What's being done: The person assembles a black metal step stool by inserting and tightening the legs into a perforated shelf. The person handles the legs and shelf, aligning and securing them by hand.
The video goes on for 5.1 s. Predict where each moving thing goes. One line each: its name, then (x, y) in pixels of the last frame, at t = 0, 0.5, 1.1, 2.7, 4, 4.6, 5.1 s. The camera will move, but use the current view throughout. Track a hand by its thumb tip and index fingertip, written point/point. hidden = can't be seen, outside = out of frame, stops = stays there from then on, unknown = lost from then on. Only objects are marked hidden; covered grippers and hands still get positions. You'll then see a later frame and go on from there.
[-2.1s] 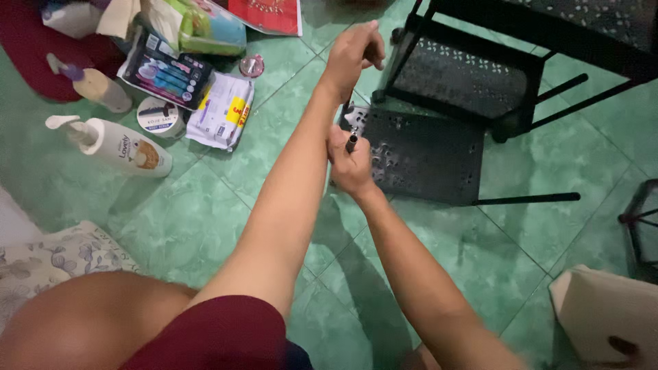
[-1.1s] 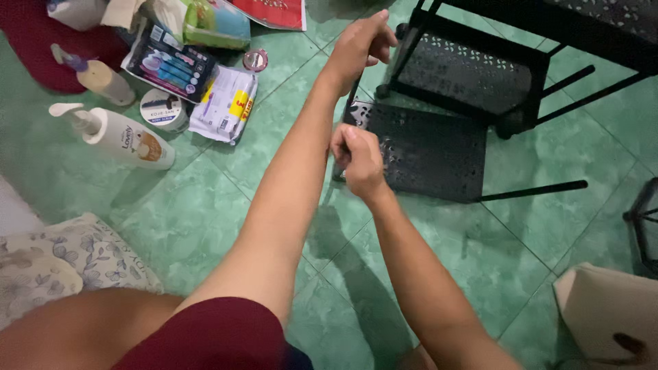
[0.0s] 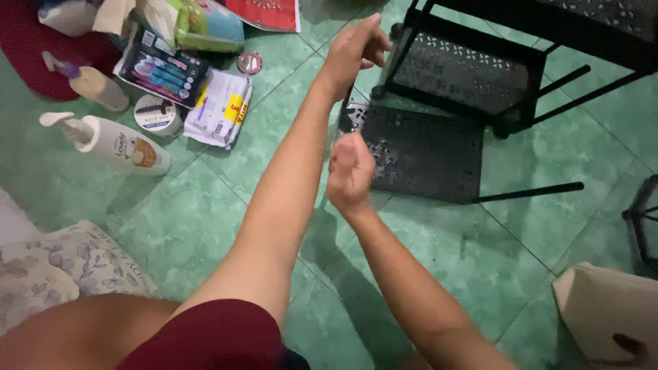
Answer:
black perforated shelf: (411, 151) (412, 157) (414, 158) (383, 147) (358, 139) (352, 147) (357, 144)
black metal leg tube: (347, 159) (348, 162) (358, 141) (456, 118) (387, 184) stops
black metal leg tube: (531, 192) (531, 192) (531, 192) (531, 192) (474, 165) stops
left hand: (374, 21)/(384, 49) (372, 25)/(367, 68) (371, 26)/(371, 67) (388, 21)/(381, 7) (427, 186)/(427, 184) stops
right hand: (348, 146)/(337, 161) (343, 147)/(343, 172) (341, 133)/(348, 154) (437, 102)/(422, 105) (484, 148)/(458, 168) (475, 152)/(461, 175) (465, 165)/(467, 182)

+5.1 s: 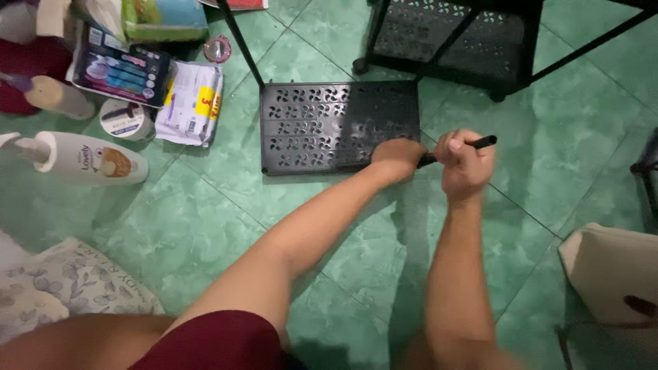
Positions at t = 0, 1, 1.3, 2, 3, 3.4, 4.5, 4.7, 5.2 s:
black perforated shelf: (339, 127) (338, 125) (341, 125) (369, 155) stops
black metal leg tube: (374, 163) (376, 160) (379, 159) (405, 31) (396, 183) (398, 187) (410, 186) (421, 162) (407, 27)
black metal leg tube: (459, 150) (456, 148) (475, 145) (464, 133) (428, 195) (427, 197) (418, 184) (426, 181) (438, 23)
left hand: (417, 161)/(422, 160) (412, 158)/(419, 154) (409, 162)/(420, 155) (417, 71)/(450, 82) (428, 165)/(454, 105) (435, 167)/(458, 105) (463, 181)/(443, 125) (469, 156)/(426, 129) outside
right hand: (452, 142)/(456, 160) (467, 118)/(459, 148) (474, 132)/(493, 156) (459, 133)/(479, 118) (479, 117)/(498, 49) (476, 119)/(495, 55) (459, 119)/(483, 70) (466, 104)/(484, 68) (516, 76)/(451, 63)

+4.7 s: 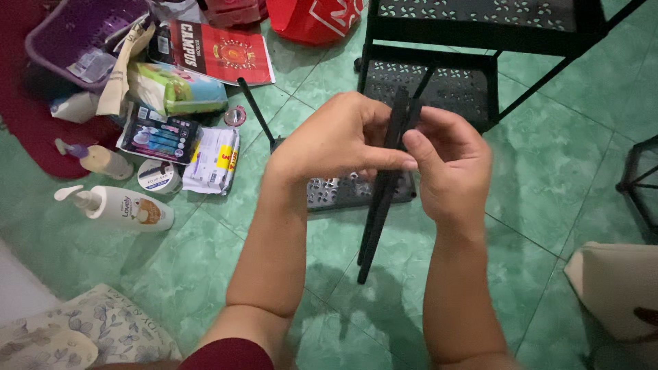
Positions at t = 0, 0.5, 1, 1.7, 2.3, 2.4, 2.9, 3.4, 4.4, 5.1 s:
black metal leg tube: (380, 177) (359, 89) (367, 90) (368, 91) (359, 91) (362, 105) (386, 133) (425, 134) (408, 142) (439, 117)
black metal leg tube: (389, 192) (374, 85) (378, 88) (380, 86) (368, 87) (371, 102) (397, 134) (432, 142) (411, 150) (443, 132)
left hand: (411, 168)/(382, 154) (367, 63)/(358, 50) (386, 88)/(378, 72) (388, 91)/(375, 82) (380, 90)/(367, 82) (380, 112)/(370, 102) (383, 153)/(385, 114) (354, 166)/(354, 167) (355, 170)/(359, 156) (326, 119)/(336, 95)
right hand: (410, 136)/(419, 111) (455, 117)/(409, 112) (447, 130)/(407, 121) (456, 135)/(410, 122) (435, 120)/(404, 118) (400, 132)/(391, 125) (381, 151)/(381, 147) (413, 138)/(414, 125) (383, 149)/(383, 138) (458, 120)/(450, 112)

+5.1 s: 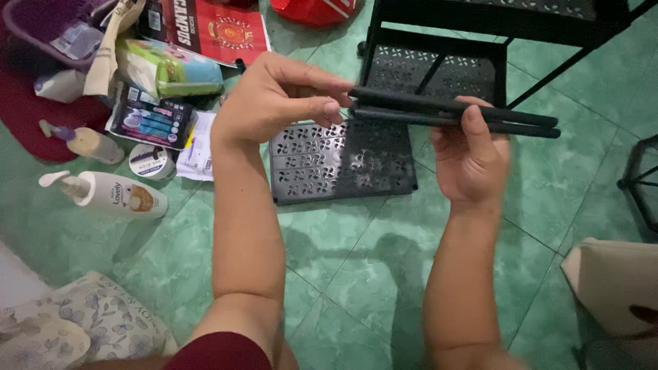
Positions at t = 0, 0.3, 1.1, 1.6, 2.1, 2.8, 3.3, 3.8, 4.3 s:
black metal leg tube: (454, 107) (450, 107) (458, 109) (454, 114) (415, 141) (399, 143) (379, 164) (382, 162) (384, 166)
black metal leg tube: (455, 123) (451, 123) (453, 123) (451, 128) (419, 147) (409, 148) (389, 164) (392, 162) (395, 166)
left hand: (333, 107)/(344, 80) (344, 106)/(351, 85) (351, 109)/(356, 94) (357, 117)/(357, 110) (376, 172)/(356, 161) (384, 151)/(399, 125) (403, 109)/(416, 71) (401, 108)/(402, 65) (407, 113)/(407, 73)
right hand: (473, 111)/(464, 101) (472, 111)/(462, 102) (471, 110)/(464, 104) (443, 117)/(443, 111) (397, 148)/(398, 145) (390, 156)/(389, 153) (379, 167)/(376, 168) (390, 155)/(384, 169) (390, 155)/(384, 170)

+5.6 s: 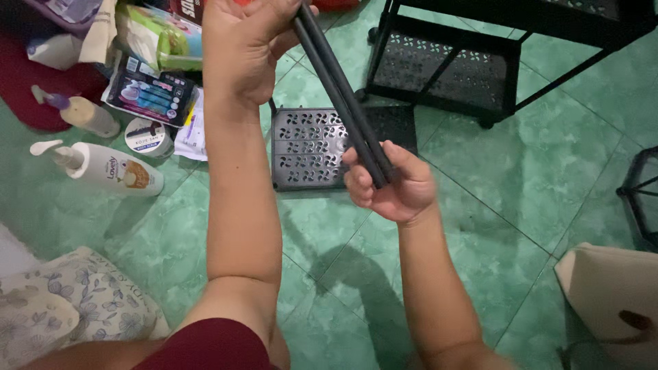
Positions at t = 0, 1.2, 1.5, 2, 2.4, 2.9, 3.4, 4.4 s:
black metal leg tube: (335, 98) (357, 106) (368, 114) (367, 118) (364, 121) (366, 119) (359, 122) (363, 118)
black metal leg tube: (347, 95) (369, 104) (379, 112) (378, 116) (374, 121) (376, 119) (371, 121) (375, 116)
left hand: outside (354, 38)/outside (378, 51)/(359, 2) (373, 52)/(355, 5) (367, 54)/(349, 21) (359, 38)/(359, 24) (329, 20)/(379, 25) (338, 18)/outside
right hand: (394, 144)/(349, 156) (390, 135)/(367, 173) (392, 124)/(376, 168) (393, 124)/(375, 166) (391, 124)/(373, 165) (392, 122)/(377, 164) (388, 134)/(371, 177) (390, 136)/(373, 179)

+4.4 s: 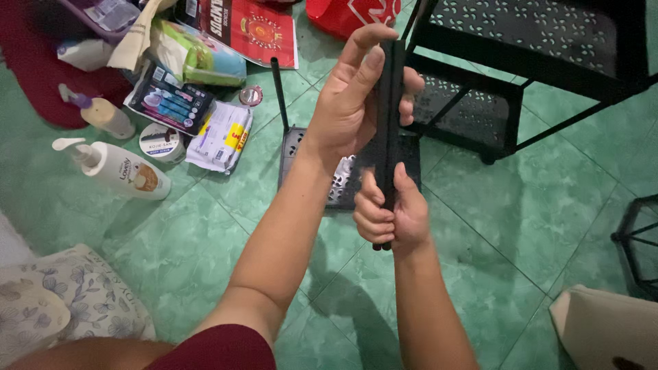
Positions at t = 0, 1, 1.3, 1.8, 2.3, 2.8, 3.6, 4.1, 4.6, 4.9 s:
black metal leg tube: (381, 144) (381, 143) (377, 148) (373, 138) (318, 119) (322, 127) (350, 134) (382, 142) (393, 142) (409, 142)
black metal leg tube: (393, 144) (391, 143) (387, 148) (382, 138) (328, 117) (331, 124) (359, 133) (391, 143) (400, 143) (418, 142)
left hand: (371, 56)/(390, 39) (412, 73)/(407, 95) (419, 64)/(374, 107) (405, 55)/(370, 93) (307, 25)/(289, 64) (305, 29)/(287, 64) (354, 42)/(331, 80) (411, 75)/(383, 103) (425, 87)/(398, 110) (451, 110)/(439, 129)
right hand: (404, 162)/(384, 201) (402, 160)/(382, 197) (396, 163)/(378, 196) (391, 157)/(362, 187) (394, 165)/(363, 174) (376, 179)/(358, 208) (409, 161)/(351, 177) (411, 157)/(373, 185) (406, 159)/(390, 190) (421, 176)/(395, 199)

